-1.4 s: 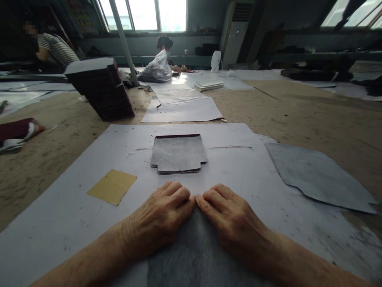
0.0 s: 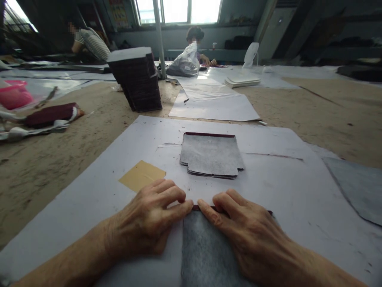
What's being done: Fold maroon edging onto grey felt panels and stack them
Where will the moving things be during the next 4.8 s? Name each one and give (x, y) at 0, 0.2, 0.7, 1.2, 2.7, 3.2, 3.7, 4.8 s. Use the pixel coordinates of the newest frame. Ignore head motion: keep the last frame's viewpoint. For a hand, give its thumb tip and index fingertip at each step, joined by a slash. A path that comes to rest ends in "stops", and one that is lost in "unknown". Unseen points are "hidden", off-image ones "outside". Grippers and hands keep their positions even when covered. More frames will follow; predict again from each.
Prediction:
grey felt panel with maroon edge: (218, 259) (216, 260) (209, 257) (220, 271) (219, 156) stops
left hand: (176, 215)/(198, 211) (176, 242)/(194, 231) (176, 246)/(192, 230) (174, 256)/(191, 237) (199, 132)/(197, 136) unknown
right hand: (227, 224)/(200, 207) (228, 225)/(196, 206) (223, 222)/(189, 205) (230, 214)/(196, 207) (227, 133)/(224, 135) (281, 167)/(277, 158) outside unknown

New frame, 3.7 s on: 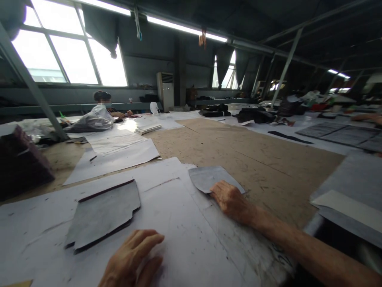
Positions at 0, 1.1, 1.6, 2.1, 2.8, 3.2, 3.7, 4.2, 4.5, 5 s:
grey felt panel with maroon edge: (214, 178) hidden hidden outside outside outside outside outside outside outside

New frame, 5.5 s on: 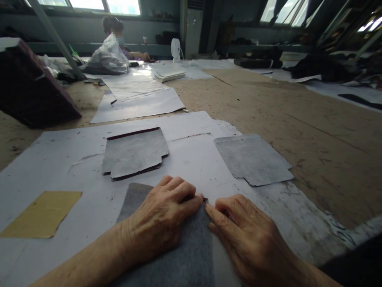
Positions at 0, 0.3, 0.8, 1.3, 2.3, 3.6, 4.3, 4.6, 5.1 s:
grey felt panel with maroon edge: (170, 251) (171, 252) (170, 252) (164, 247) (162, 245) (138, 229) (142, 228) (150, 224) (163, 227)
left hand: (190, 209)/(208, 201) (193, 212)/(208, 205) (186, 209)/(205, 200) (159, 197)/(183, 198) (164, 202)/(180, 202) (124, 192)/(142, 190) (113, 213)/(137, 202) (119, 234)/(139, 217) (119, 245)/(136, 224)
right hand: (220, 223)/(208, 213) (218, 219)/(214, 208) (217, 222)/(205, 206) (218, 227)/(203, 223) (201, 201)/(185, 206) (167, 194)/(150, 188) (169, 197)/(140, 187) (167, 194)/(136, 188) (169, 182)/(149, 181)

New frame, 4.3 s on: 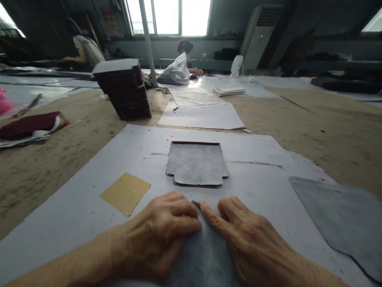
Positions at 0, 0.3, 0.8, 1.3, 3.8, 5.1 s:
grey felt panel with maroon edge: (203, 255) (211, 254) (226, 269) (199, 274) (195, 163) (195, 163)
grey felt panel with maroon edge: (343, 223) (343, 223) (343, 223) (343, 223) (346, 204) outside
left hand: (184, 227)/(209, 227) (185, 252)/(204, 242) (180, 262)/(198, 247) (187, 237)/(200, 229) (204, 228)/(208, 207) (194, 228)/(216, 237)
right hand: (232, 232)/(202, 205) (231, 228)/(197, 204) (235, 214)/(209, 201) (227, 241)/(221, 248) outside (259, 253)/(236, 244)

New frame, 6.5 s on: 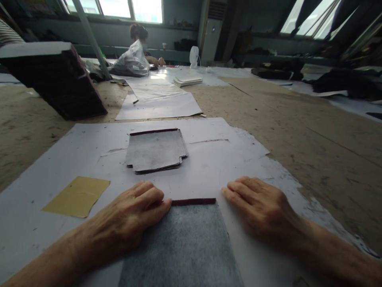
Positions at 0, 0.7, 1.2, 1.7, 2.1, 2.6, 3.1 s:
grey felt panel with maroon edge: (179, 247) (159, 252) (157, 249) (156, 248) (167, 249) (160, 251) (165, 219)
left hand: (153, 207)/(176, 205) (131, 207)/(152, 203) (125, 226)/(148, 215) (121, 256)/(144, 232) (119, 260)/(143, 236) (126, 236)/(140, 207) (114, 211)/(126, 205)
right hand: (237, 195)/(223, 193) (184, 210)/(163, 204) (189, 216)/(154, 203) (189, 215)/(141, 204) (186, 194)/(153, 190) (186, 209)/(187, 215) (205, 183)/(214, 195)

